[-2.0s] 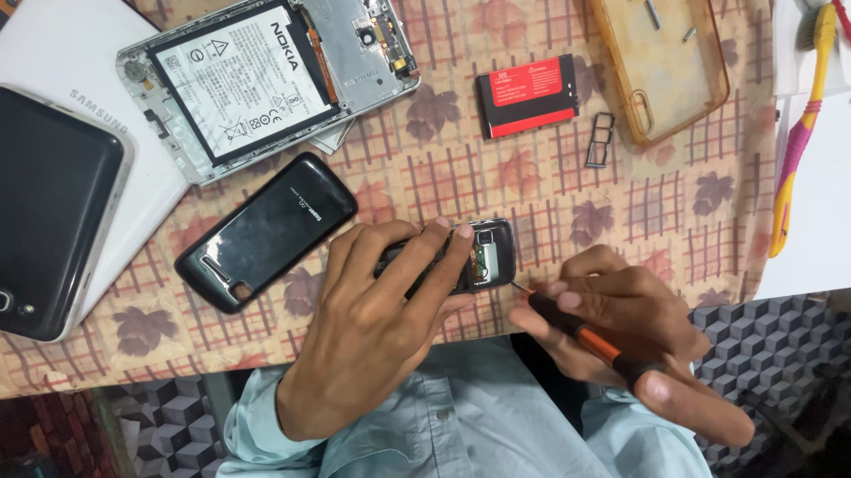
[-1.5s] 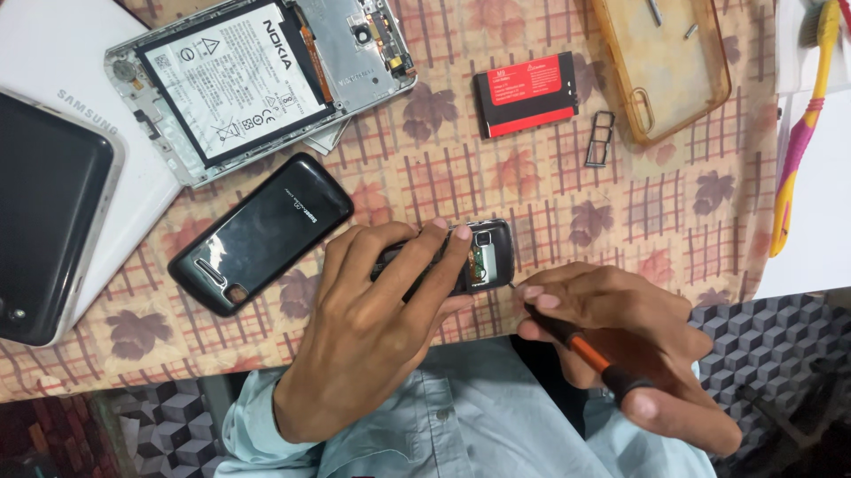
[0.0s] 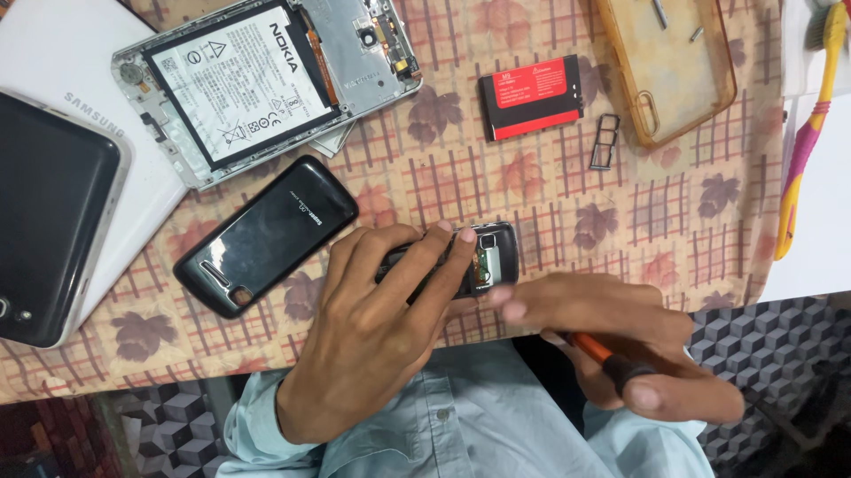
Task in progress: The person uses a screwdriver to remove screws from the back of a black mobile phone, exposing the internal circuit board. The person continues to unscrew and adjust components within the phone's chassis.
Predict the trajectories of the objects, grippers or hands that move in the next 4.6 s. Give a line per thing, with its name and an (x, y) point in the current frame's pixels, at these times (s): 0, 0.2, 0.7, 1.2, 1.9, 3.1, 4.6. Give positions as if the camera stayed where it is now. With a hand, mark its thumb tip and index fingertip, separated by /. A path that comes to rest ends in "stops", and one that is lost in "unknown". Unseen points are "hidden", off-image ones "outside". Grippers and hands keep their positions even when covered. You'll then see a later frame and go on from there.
orange and black screwdriver: (586, 344) (598, 340) (595, 349) (593, 334) (618, 311) (655, 328) (623, 335)
left hand: (457, 306)/(463, 235) (457, 305)/(464, 237) (463, 310)/(464, 238) (462, 308)/(463, 238) (461, 309)/(466, 237) (465, 316)/(463, 243) (422, 333)/(396, 263)
right hand: (524, 351)/(619, 364) (541, 326)/(645, 341) (518, 346)/(655, 394) (521, 325)/(635, 341) (599, 307)/(606, 285) (708, 346)/(624, 320) (591, 322)/(596, 296)

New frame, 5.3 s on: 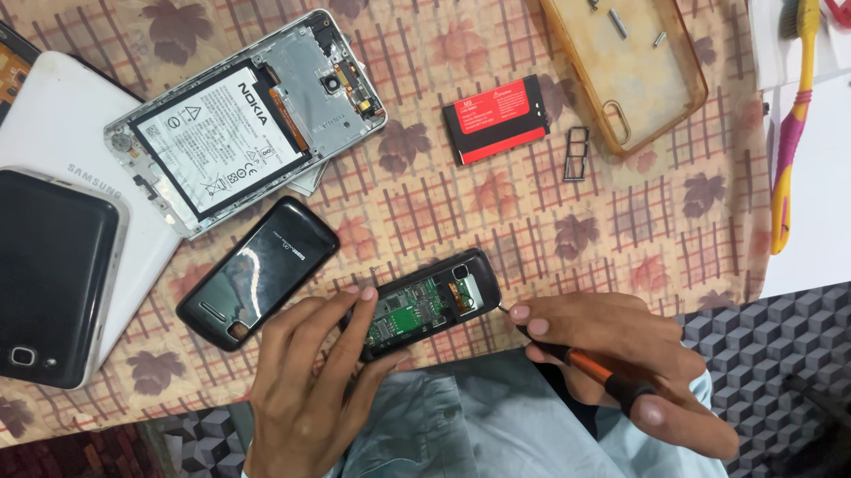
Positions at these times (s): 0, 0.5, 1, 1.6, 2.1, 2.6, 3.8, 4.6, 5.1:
orange and black screwdriver: (581, 362) (547, 382) (549, 378) (550, 371) (567, 372) (568, 360) (554, 365) (572, 347) (581, 363)
left hand: (402, 355)/(369, 294) (395, 358)/(368, 296) (396, 357)/(368, 296) (395, 360)/(365, 295) (393, 364)/(370, 297) (400, 367)/(375, 299) (395, 367)/(372, 299) (395, 366)/(372, 298) (373, 357)/(375, 293)
right hand: (591, 376)/(580, 344) (583, 435)/(532, 356) (560, 400)/(542, 348) (554, 415)/(525, 361) (591, 401)/(538, 352) (593, 383)/(595, 354) (612, 423)/(596, 396) (610, 381)/(569, 349) (641, 384)/(568, 365)

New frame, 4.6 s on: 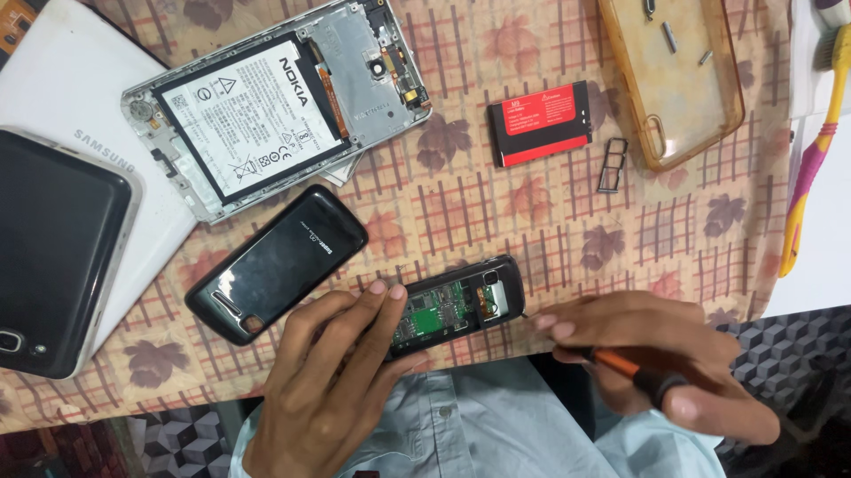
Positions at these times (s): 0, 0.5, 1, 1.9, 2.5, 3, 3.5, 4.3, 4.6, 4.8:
orange and black screwdriver: (608, 360) (613, 375) (632, 380) (641, 309) (655, 307) (674, 387) (661, 394) (667, 354) (663, 350) (655, 345)
black phone with exposed circuit board: (443, 307) (442, 313) (437, 312) (445, 309) (455, 303) (457, 300) (456, 299) (444, 306) (443, 316) (445, 324)
left hand: (410, 365)/(395, 295) (387, 355)/(400, 290) (400, 356)/(399, 289) (445, 365)/(444, 293) (479, 330)/(500, 265) (478, 337)/(501, 260) (480, 335)/(498, 260) (463, 335)/(496, 271) (468, 351)/(499, 299) (470, 360)/(493, 308)
right hand: (646, 396)/(607, 362) (676, 400)/(598, 376) (694, 399)/(611, 375) (654, 318)/(629, 288) (616, 315)/(714, 292) (626, 395)/(665, 356) (608, 378)/(637, 350) (655, 369)/(627, 318) (629, 343)/(621, 308) (599, 346)/(621, 316)

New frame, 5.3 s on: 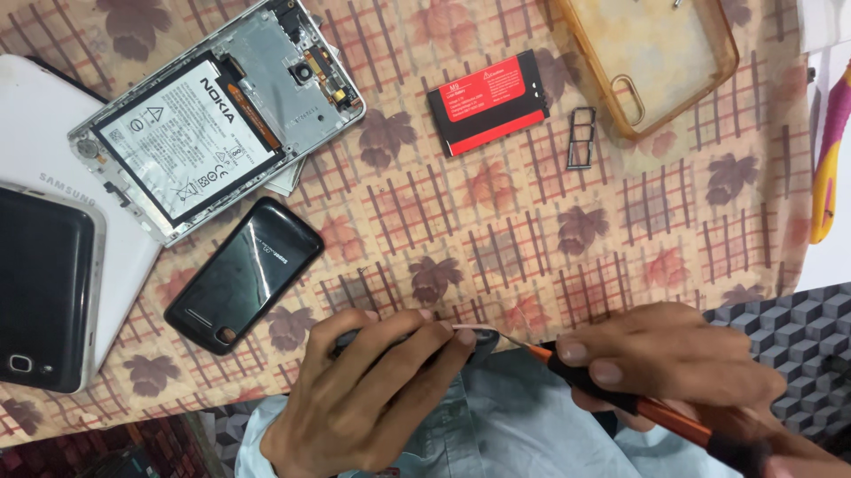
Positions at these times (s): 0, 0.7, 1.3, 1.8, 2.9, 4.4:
orange and black screwdriver: (648, 408) (666, 424) (669, 415) (678, 408) (635, 389) (521, 381)
black phone with exposed circuit board: (415, 347) (423, 340) (424, 347) (430, 357) (422, 338) (407, 335)
left hand: (442, 370)/(458, 339) (445, 362)/(466, 326) (467, 382)/(469, 332) (471, 395)/(471, 346) (460, 369)/(460, 314) (429, 361)/(443, 304)
right hand: (614, 403)/(625, 366) (594, 392)/(638, 377) (610, 393)/(637, 366) (630, 390)/(642, 356) (591, 375)/(594, 332) (559, 444)/(508, 335)

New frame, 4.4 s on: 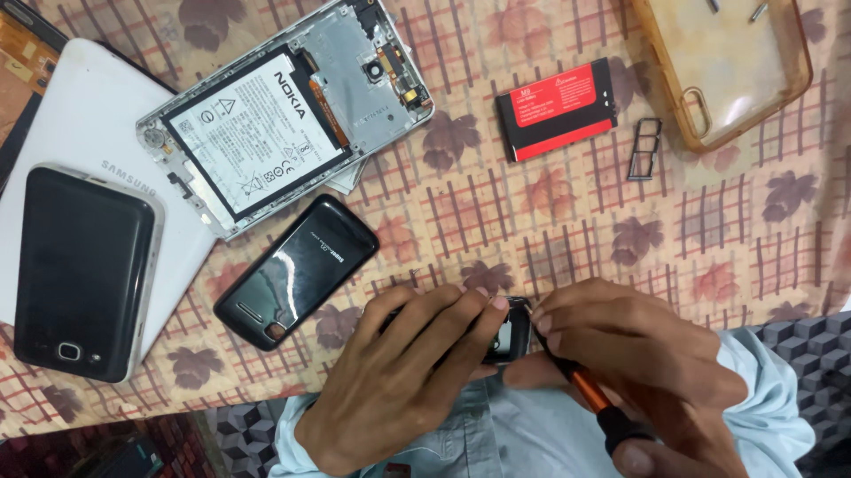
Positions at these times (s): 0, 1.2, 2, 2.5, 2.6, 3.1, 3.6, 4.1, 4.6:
orange and black screwdriver: (584, 386) (599, 389) (584, 375) (594, 375) (598, 369) (596, 369) (586, 379) (590, 373) (593, 377)
left hand: (474, 361)/(493, 305) (478, 370)/(493, 314) stops
right hand: (629, 451)/(566, 340) (626, 428)/(549, 347) (603, 430)/(608, 404) (618, 404)/(572, 339) (617, 411)/(552, 334) (628, 417)/(571, 354) (614, 411)/(571, 354) (619, 424)/(589, 374) (618, 419)/(562, 349)

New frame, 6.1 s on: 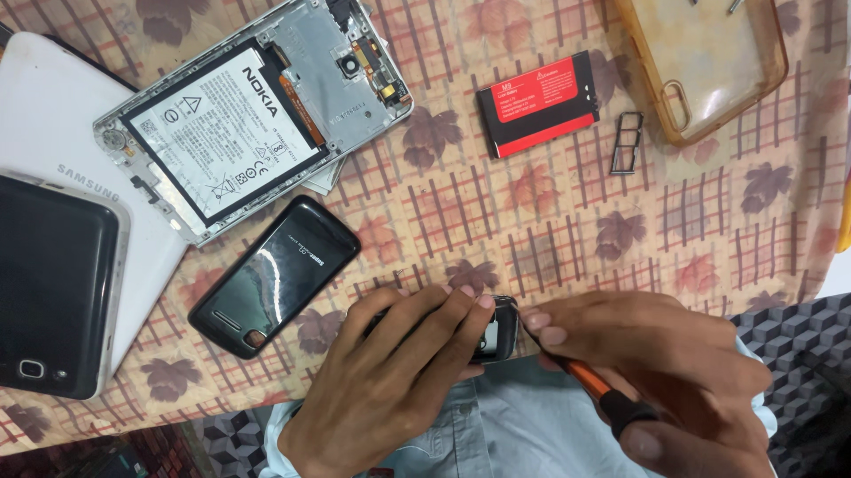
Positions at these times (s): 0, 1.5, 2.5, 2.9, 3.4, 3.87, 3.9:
right hand: (622, 416)/(583, 355) (616, 434)/(560, 385) (604, 422)/(564, 349) (592, 414)/(571, 354) (618, 441)/(561, 354) (593, 427)/(567, 337) (607, 429)/(566, 338)

